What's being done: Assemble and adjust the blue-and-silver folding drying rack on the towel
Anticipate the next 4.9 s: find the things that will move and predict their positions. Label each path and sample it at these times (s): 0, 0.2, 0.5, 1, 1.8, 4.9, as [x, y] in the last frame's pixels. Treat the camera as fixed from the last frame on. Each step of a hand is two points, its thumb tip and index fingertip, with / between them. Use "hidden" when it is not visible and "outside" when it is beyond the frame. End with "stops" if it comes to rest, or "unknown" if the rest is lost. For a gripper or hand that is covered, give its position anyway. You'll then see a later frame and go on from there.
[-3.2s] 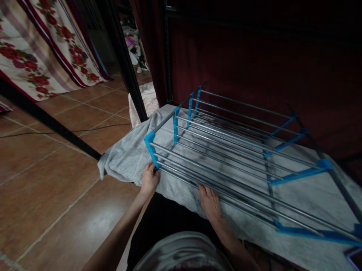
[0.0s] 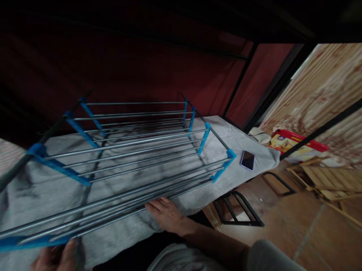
blue-and-silver metal rack: [146, 157] [144, 155] [144, 156] [147, 155] [128, 155] [147, 152]
right hand: [153, 215]/[145, 209] [166, 218]/[156, 213] [186, 210]/[176, 207] [201, 199]/[195, 195] [167, 160]/[160, 163] [221, 172]/[213, 172]

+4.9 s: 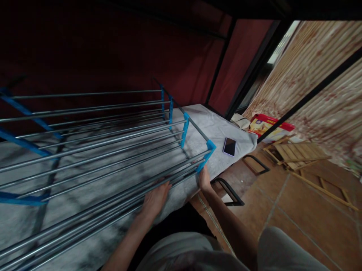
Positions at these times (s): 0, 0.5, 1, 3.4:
blue-and-silver metal rack: [116, 154] [119, 150] [122, 148] [121, 154]
left hand: [168, 186]/[170, 182] [171, 184]/[171, 181] [195, 168]/[197, 168] [197, 170]/[198, 168]
right hand: [204, 164]/[196, 165] [201, 168]/[198, 166] [199, 170]/[197, 167] [198, 173]/[195, 169]

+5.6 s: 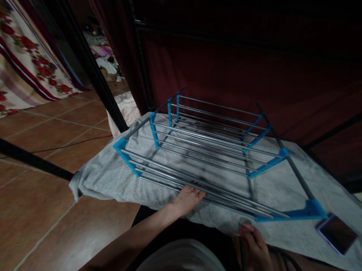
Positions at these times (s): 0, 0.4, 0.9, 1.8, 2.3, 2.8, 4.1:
blue-and-silver metal rack: [206, 157] [207, 157] [207, 156] [208, 157] [205, 151] [217, 151] [219, 147]
left hand: [199, 198]/[202, 196] [156, 190]/[161, 182] [139, 172]/[139, 166] [136, 171]/[138, 168] [137, 172]/[138, 165] [207, 195]/[220, 187] [257, 193]/[271, 194]

